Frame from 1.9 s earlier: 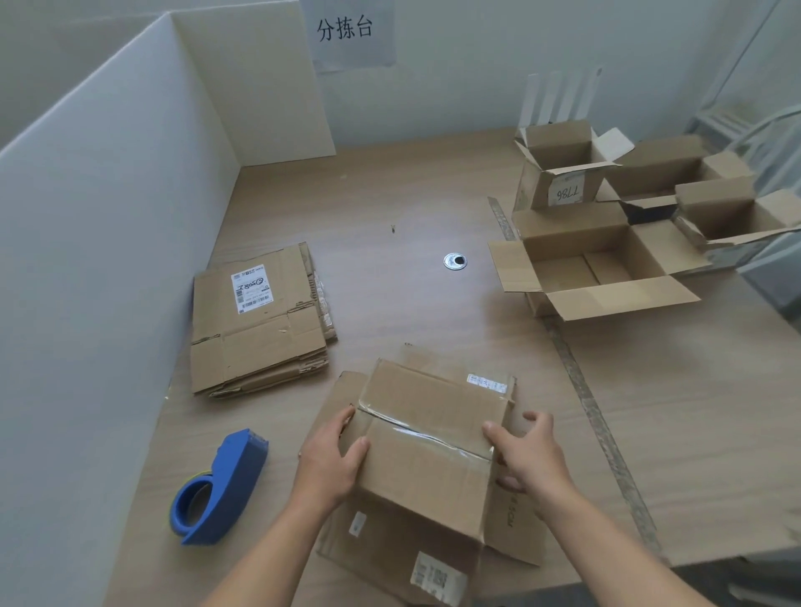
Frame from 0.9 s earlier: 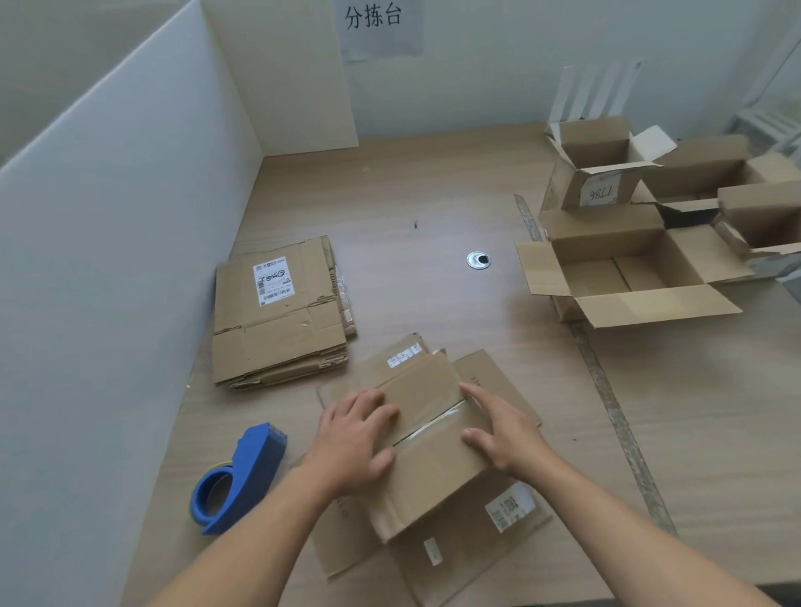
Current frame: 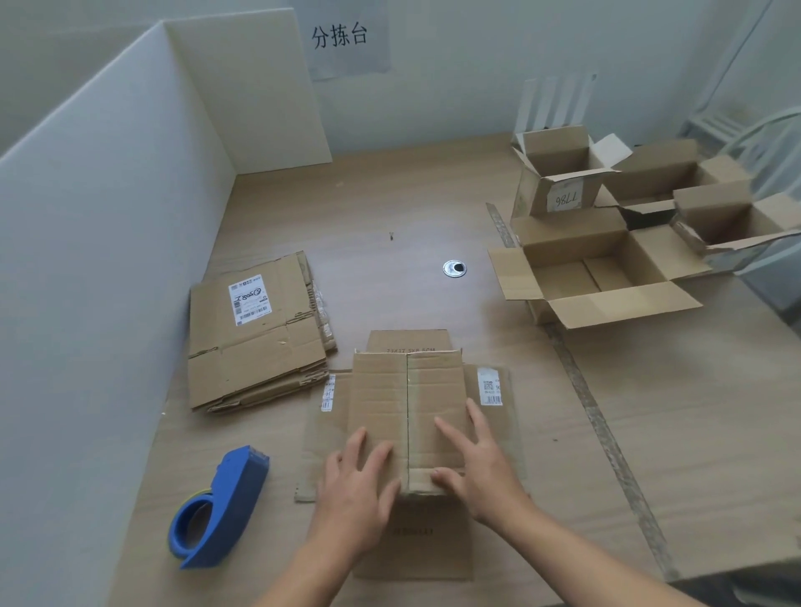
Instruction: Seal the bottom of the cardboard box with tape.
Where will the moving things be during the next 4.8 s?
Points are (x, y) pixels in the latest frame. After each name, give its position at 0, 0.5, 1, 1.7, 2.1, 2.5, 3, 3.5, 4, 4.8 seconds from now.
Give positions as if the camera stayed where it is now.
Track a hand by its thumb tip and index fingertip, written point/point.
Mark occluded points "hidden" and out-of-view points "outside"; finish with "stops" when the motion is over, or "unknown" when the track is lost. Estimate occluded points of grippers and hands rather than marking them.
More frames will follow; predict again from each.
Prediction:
brown cardboard box: (409, 428) (399, 423) (396, 417) stops
blue tape dispenser: (220, 509) (220, 509) (233, 492) (246, 494) (265, 464) (321, 454) (335, 453) (351, 457) (352, 461) (352, 495)
left hand: (397, 475)/(389, 436) (366, 470)/(362, 432) (238, 515)/(223, 470) (261, 509)/(240, 464) (268, 460)/(242, 426) (323, 486)/(322, 435) (341, 492)/(352, 452) (346, 499)/(368, 464) (347, 498)/(372, 471) (328, 526)/(356, 462)
right hand: (431, 468)/(434, 416) (423, 457)/(419, 420) (423, 455)/(414, 418) (422, 458)/(413, 421) (413, 432)/(409, 406) (391, 409)/(380, 381) (401, 430)/(380, 407) (408, 431)/(398, 429) (409, 432)/(401, 435) (424, 445)/(437, 448)

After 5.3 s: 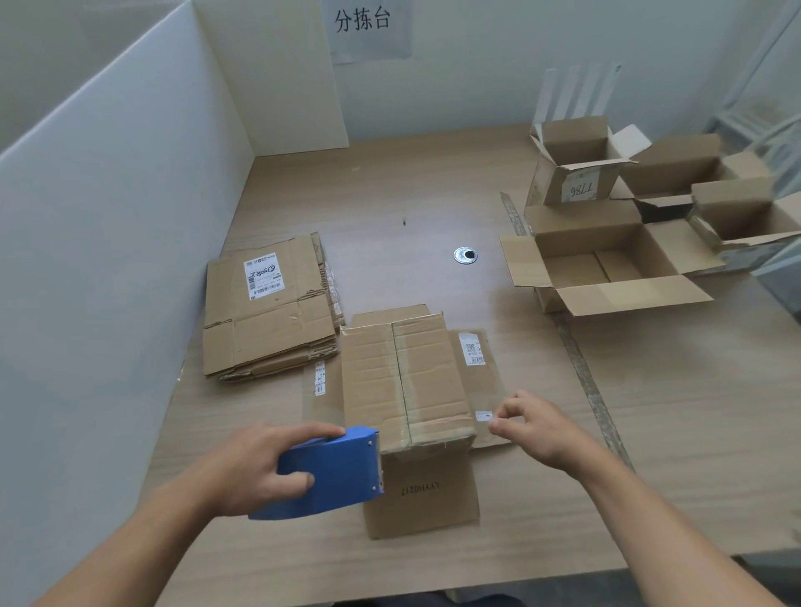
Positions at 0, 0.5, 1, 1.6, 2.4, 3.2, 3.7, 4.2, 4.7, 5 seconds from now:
blue tape dispenser: (325, 473) (321, 474) (323, 466) (320, 474) (324, 471) (322, 466) (322, 465) (310, 466) (279, 468) (292, 468)
left hand: (308, 479)/(348, 436) (303, 474)/(339, 439) (301, 472)/(341, 429) (312, 462)/(342, 438) (319, 458)/(350, 438) (317, 458)/(352, 431) (314, 460)/(345, 432) (301, 461)/(338, 429) (270, 467)/(310, 436) (285, 466)/(319, 440)
right hand: (488, 423)/(498, 434) (488, 428)/(500, 441) (496, 417)/(505, 428) (479, 430)/(497, 437) (467, 433)/(482, 447) (464, 439)/(435, 419) (404, 449)/(392, 426) (404, 443)/(390, 418) stops

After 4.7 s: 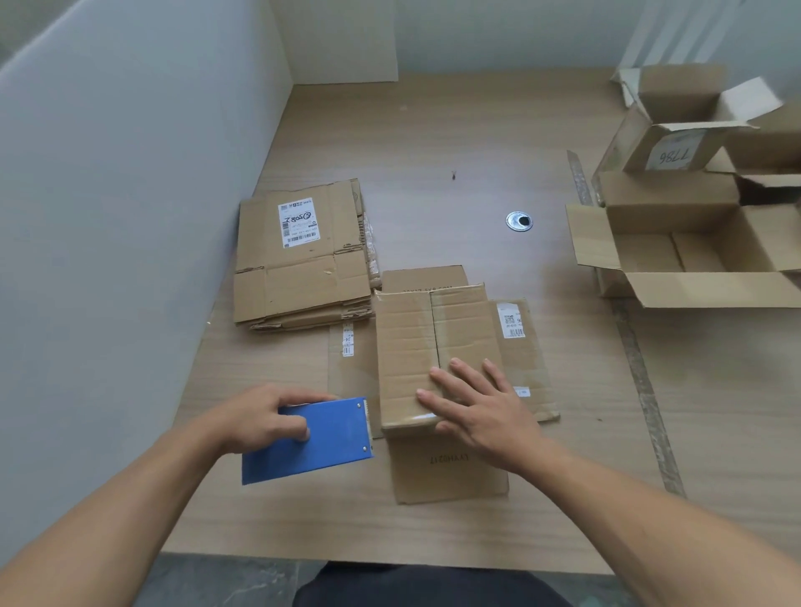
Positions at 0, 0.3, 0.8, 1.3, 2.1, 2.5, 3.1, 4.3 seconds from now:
blue tape dispenser: (313, 439) (325, 439) (314, 431) (284, 416) (280, 426) stops
left hand: (302, 433)/(344, 406) (316, 433)/(353, 410) (313, 416)/(330, 383) (294, 436)/(283, 388) (398, 420)/(378, 391) (406, 409)/(374, 390) (392, 412)/(377, 386) (404, 395)/(379, 377)
right hand: (437, 418)/(422, 389) (437, 417)/(423, 391) (436, 422)/(421, 396) (420, 433)/(410, 400) (489, 399)/(510, 361) (501, 411)/(510, 394) (490, 417)/(513, 420) (494, 396)/(501, 422)

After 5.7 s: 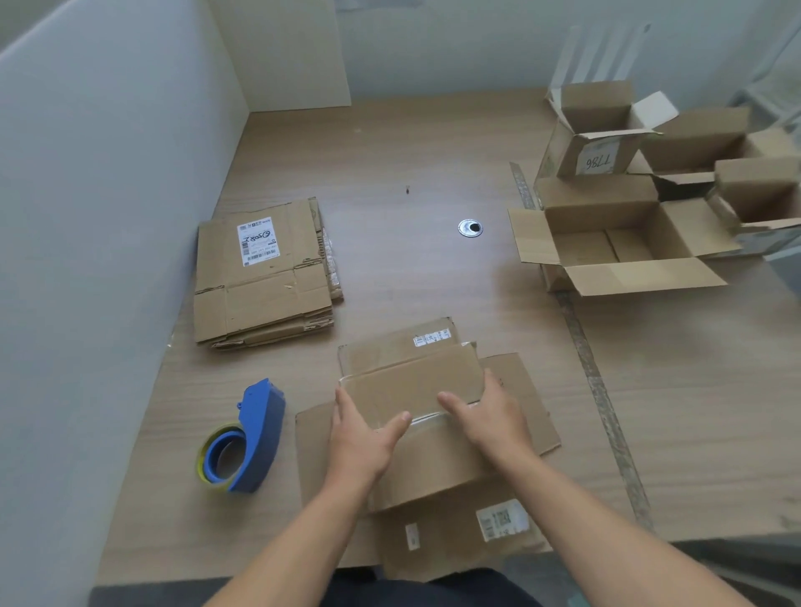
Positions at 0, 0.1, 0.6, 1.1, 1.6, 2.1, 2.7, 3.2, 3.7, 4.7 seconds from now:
brown cardboard box: (422, 423) (422, 427) (420, 427) (420, 427) (419, 429) (420, 427) (414, 365) (406, 352) (408, 337) (426, 335)
left hand: (405, 413)/(335, 383) (414, 419)/(335, 384) (381, 421)/(339, 377) (352, 428)/(342, 390) (370, 442)/(339, 395) (368, 431)/(354, 413) (334, 361)/(330, 337) (339, 349)/(324, 327) (323, 317)/(314, 284) (350, 376)/(341, 344)
right hand: (441, 392)/(480, 377) (428, 407)/(491, 375) (444, 408)/(472, 393) (476, 405)/(466, 384) (466, 386)/(471, 358) (469, 383)/(474, 396) (467, 345)/(481, 309) (459, 337)/(469, 307) (517, 275)/(481, 284) (477, 351)/(488, 327)

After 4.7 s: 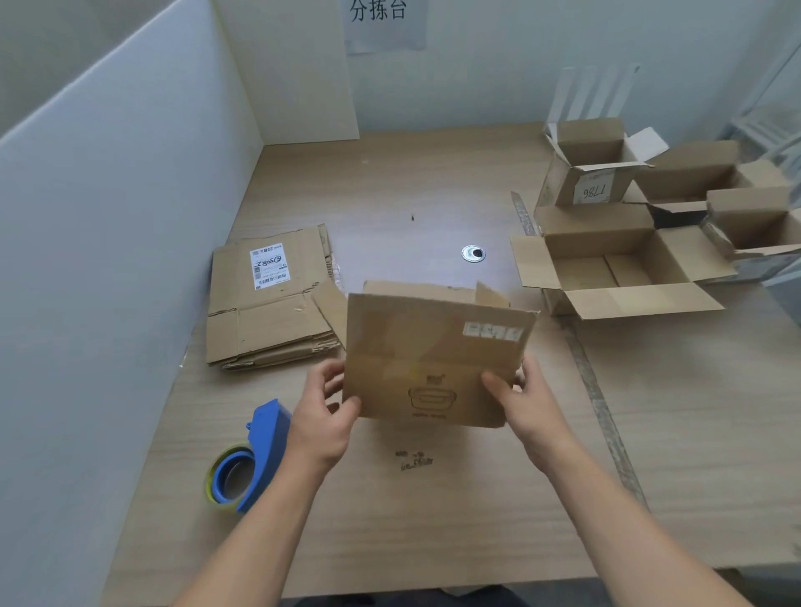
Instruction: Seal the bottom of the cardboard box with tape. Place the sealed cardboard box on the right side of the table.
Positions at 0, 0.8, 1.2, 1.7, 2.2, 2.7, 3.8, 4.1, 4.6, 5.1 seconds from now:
brown cardboard box: (432, 357) (422, 378) (420, 390) (425, 394) (429, 390) (429, 387) (401, 435) (421, 482) (629, 543) outside
left hand: (358, 396)/(350, 364) (359, 393)/(356, 376) (382, 435)/(356, 399) (386, 467)/(369, 453) (387, 454)/(369, 446) (385, 460)/(369, 451) (353, 516)/(344, 467) (341, 566)/(333, 519) (471, 584)/(464, 548) (729, 582)/(706, 539)
right hand: (481, 372)/(492, 349) (522, 358)/(501, 340) (484, 396)/(500, 368) (502, 402)/(503, 382) (497, 399)/(502, 384) (445, 338)/(449, 310) (377, 491)/(387, 461) (401, 533)/(408, 505) (572, 592)/(577, 563) outside

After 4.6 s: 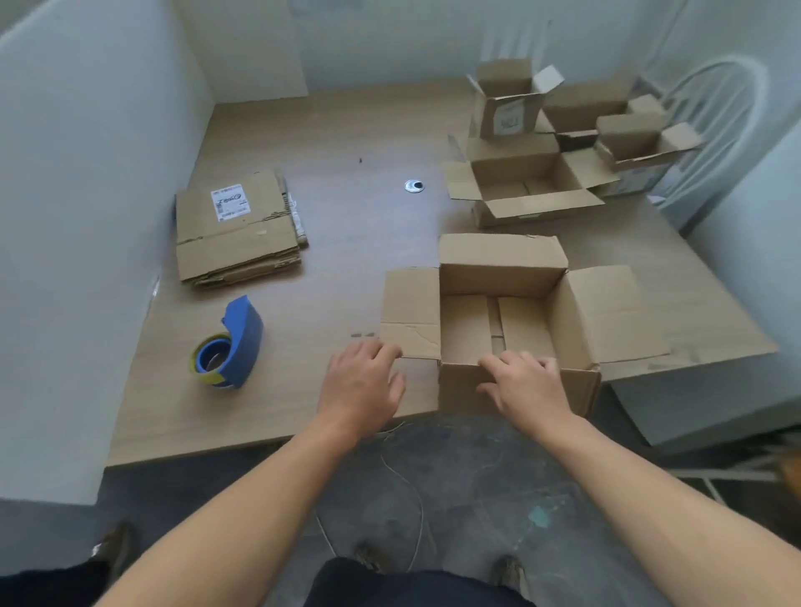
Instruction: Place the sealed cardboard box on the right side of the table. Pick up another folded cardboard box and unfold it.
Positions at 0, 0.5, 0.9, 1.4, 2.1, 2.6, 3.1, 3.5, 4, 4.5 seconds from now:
brown cardboard box: (503, 323) (722, 335) (735, 278) (700, 232) (715, 211) (736, 205) (736, 205) hidden hidden hidden
left hand: (400, 373)/(396, 357) (573, 348)/(562, 330) (599, 301)/(589, 289) (604, 252)/(591, 249) (614, 250)/(602, 245) (565, 247)/(548, 246) (360, 341)/(338, 329) (233, 404)/(213, 396) (167, 312)/(160, 307) (178, 274)/(177, 273)
right hand: (477, 383)/(482, 367) (671, 389)/(669, 373) (692, 332)/(685, 318) (674, 285)/(666, 274) (684, 265)/(668, 254) (614, 219)/(610, 219) (395, 284)/(387, 276) (274, 340)/(274, 328) (214, 271)/(224, 268) (222, 250)/(234, 250)

